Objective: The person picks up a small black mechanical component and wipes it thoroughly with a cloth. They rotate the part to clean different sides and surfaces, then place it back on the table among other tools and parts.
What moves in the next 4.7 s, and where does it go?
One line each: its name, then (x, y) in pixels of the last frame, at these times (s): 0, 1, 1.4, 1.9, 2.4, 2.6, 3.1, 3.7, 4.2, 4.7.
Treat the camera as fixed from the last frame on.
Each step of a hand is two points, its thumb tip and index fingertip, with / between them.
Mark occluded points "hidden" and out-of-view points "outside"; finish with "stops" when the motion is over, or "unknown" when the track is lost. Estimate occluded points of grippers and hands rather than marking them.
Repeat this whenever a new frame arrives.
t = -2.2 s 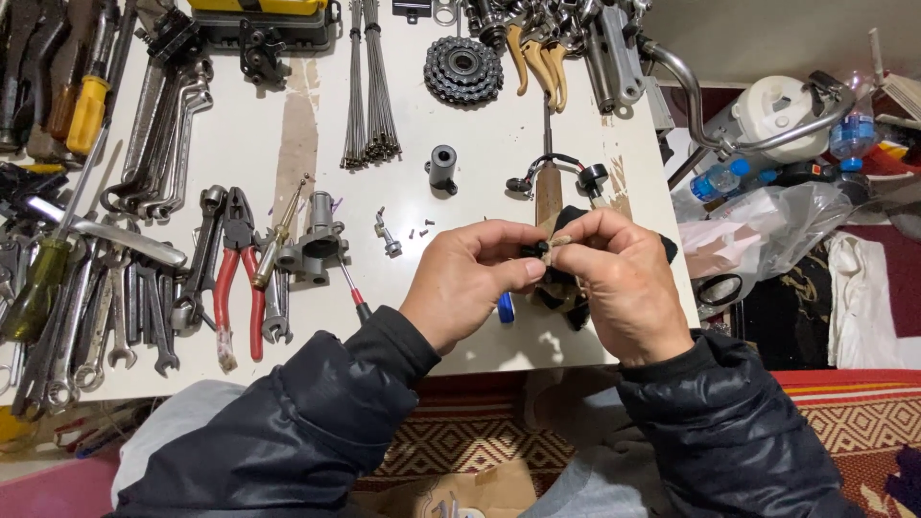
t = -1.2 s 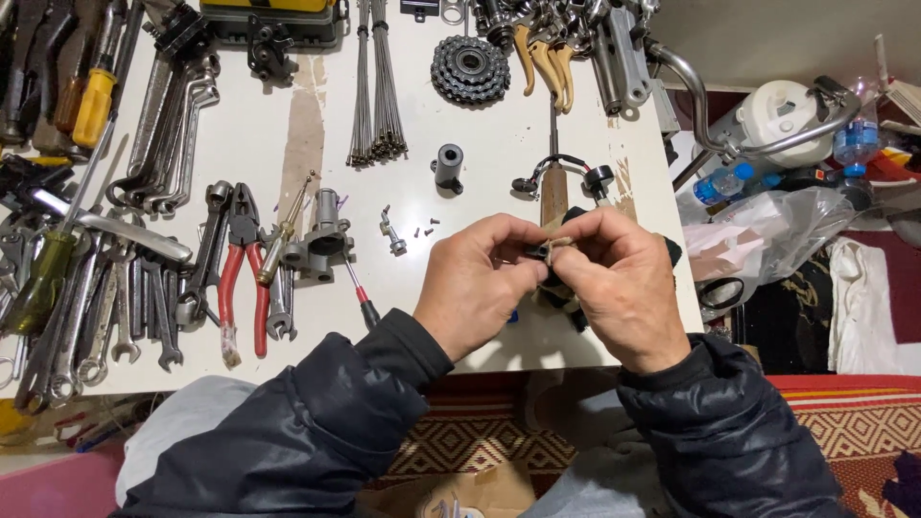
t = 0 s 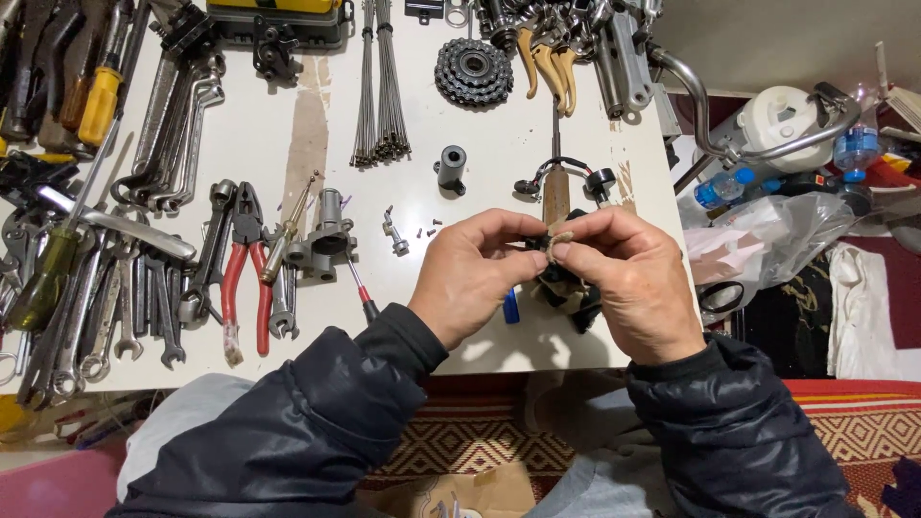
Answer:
left hand: (542, 259)/(543, 225) (550, 262)/(551, 217) (544, 261)/(547, 215) (544, 262)/(544, 219) (543, 265)/(549, 233) (543, 258)/(546, 225) (541, 261)/(545, 228) (542, 247)/(547, 224) (545, 252)/(548, 230) (537, 235)/(542, 220)
right hand: (551, 248)/(560, 229) (556, 246)/(565, 230) (561, 240)/(570, 225) (552, 246)/(553, 234) (561, 248)/(558, 239) (557, 254)/(556, 242) (554, 256)/(554, 243) (552, 252)/(552, 234) (562, 247)/(555, 245) (543, 253)/(547, 242)

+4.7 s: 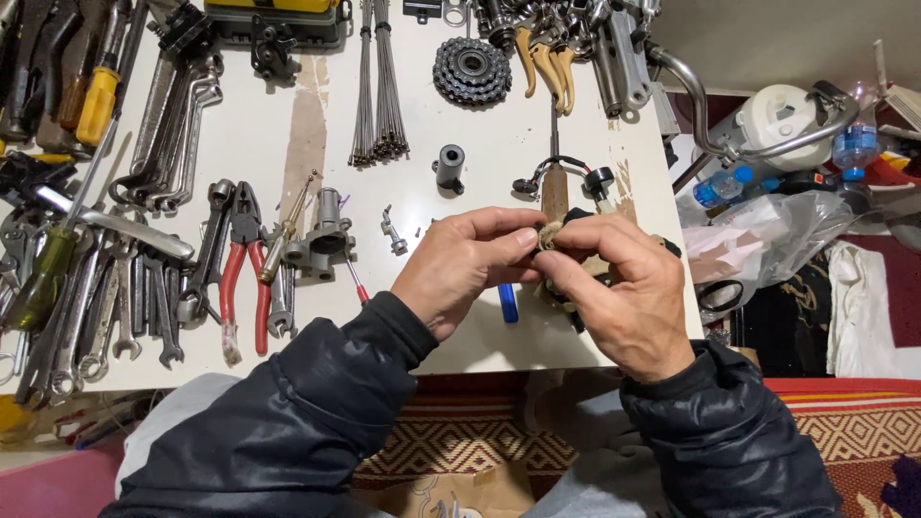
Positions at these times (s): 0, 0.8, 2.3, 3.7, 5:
left hand: (538, 232)/(542, 217) (539, 230)/(548, 223) (542, 246)/(539, 231) stops
right hand: (544, 250)/(547, 239) (556, 246)/(554, 226) (551, 254)/(547, 251) (564, 242)/(564, 234) (557, 235)/(561, 223)

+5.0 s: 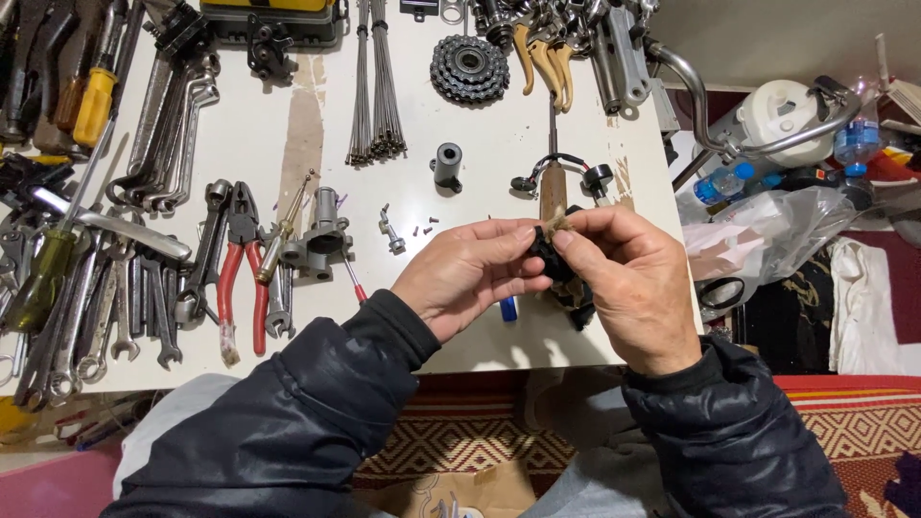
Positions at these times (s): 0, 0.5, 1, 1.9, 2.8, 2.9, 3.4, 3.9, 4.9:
left hand: (529, 229)/(544, 229) (534, 224)/(542, 246) (546, 239)/(539, 234) (552, 245)/(546, 229) (552, 247)/(544, 237) (555, 250)/(545, 231) (559, 275)/(549, 262) (533, 233)/(532, 231) (535, 234)/(543, 251)
right hand: (556, 232)/(560, 220) (553, 239)/(550, 232) (556, 247)/(547, 242) (557, 246)/(553, 240) (553, 257)/(550, 250) (556, 253)/(558, 243) (570, 232)/(573, 221) (575, 266)/(572, 258) (575, 254)/(591, 236)

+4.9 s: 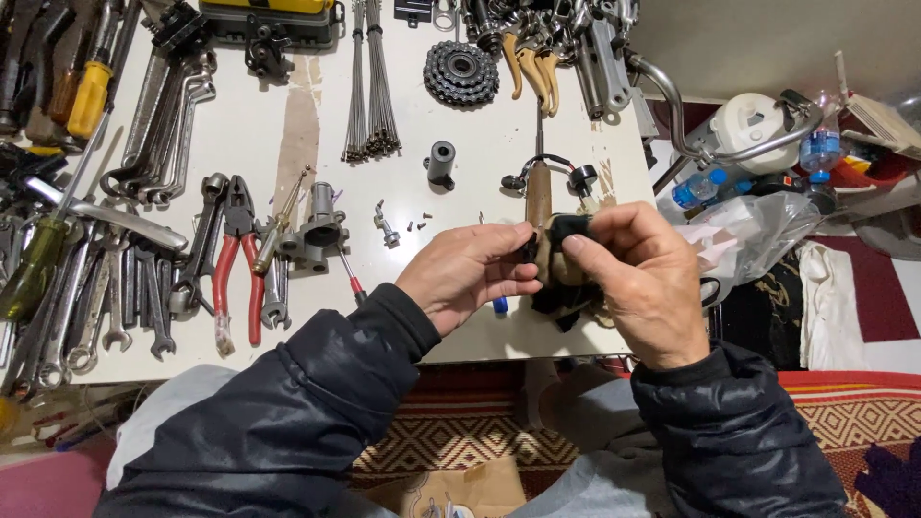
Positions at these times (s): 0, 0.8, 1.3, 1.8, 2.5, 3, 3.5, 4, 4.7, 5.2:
small black mechanical component: (527, 249) (538, 248) stops
black and tan camouflage cloth: (571, 268) (562, 277) stops
left hand: (530, 226)/(536, 243) (537, 239)/(535, 230) (546, 258)/(548, 226) (543, 254)/(539, 239) (538, 261)/(541, 224) (546, 266)/(549, 225) (544, 260)/(545, 222) (550, 264)/(548, 222) stops
right hand: (567, 244)/(582, 228) (546, 249)/(539, 239) (560, 252)/(556, 243) (553, 256)/(548, 251) (539, 269)/(539, 262) (546, 257)/(546, 250) (543, 272)/(543, 265) (560, 248)/(565, 239) (569, 245)/(574, 235) (553, 255)/(559, 242)

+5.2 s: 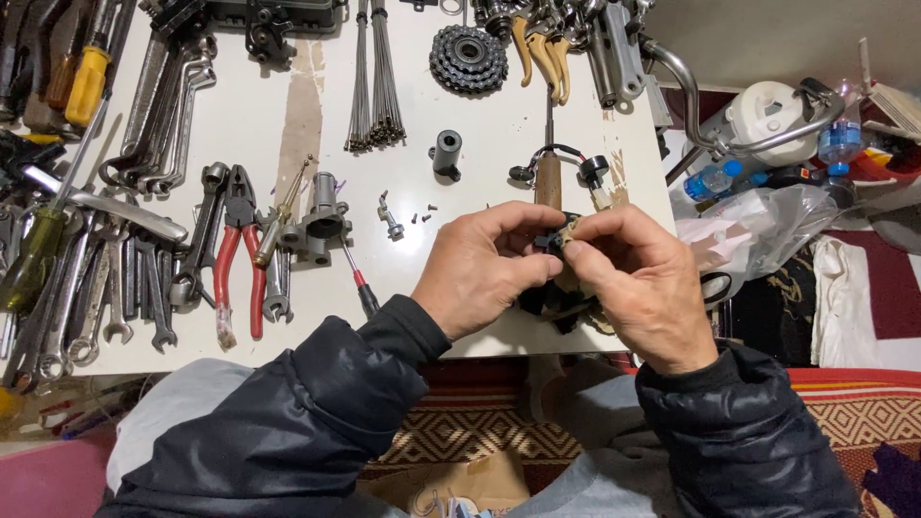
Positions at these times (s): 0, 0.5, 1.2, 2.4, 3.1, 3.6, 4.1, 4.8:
left hand: (554, 265)/(555, 218) (555, 270)/(561, 224) (539, 270)/(539, 231) (544, 263)/(543, 227) (544, 255)/(550, 240) (536, 250)/(548, 236) (545, 251)/(546, 232) (533, 239)/(548, 236)

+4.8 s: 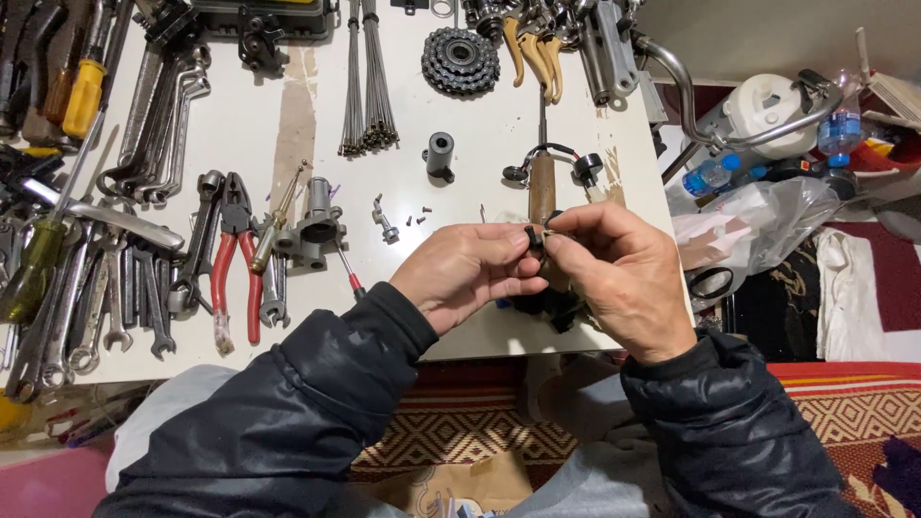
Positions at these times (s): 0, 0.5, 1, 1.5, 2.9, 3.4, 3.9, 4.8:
small black mechanical component: (534, 240) (537, 232) (538, 233) (531, 229) (489, 226) (483, 231) (497, 242) (519, 248)
black and tan camouflage cloth: (568, 279) (569, 274) (566, 279) (558, 278) (528, 273) (526, 271) (532, 278) (546, 281)
left hand: (526, 237)/(542, 234) (526, 230)/(544, 235) (528, 230)/(535, 228) (530, 226)/(527, 227) (481, 216)/(489, 222) (488, 239)/(483, 217) (499, 256)/(497, 223) (520, 265)/(516, 228)
right hand: (551, 237)/(552, 221) (559, 230)/(563, 216) (548, 248)/(548, 223) (537, 244)/(539, 225) (522, 229)/(519, 211) (525, 225)/(528, 204) (507, 264)/(511, 219) (540, 259)/(536, 232)

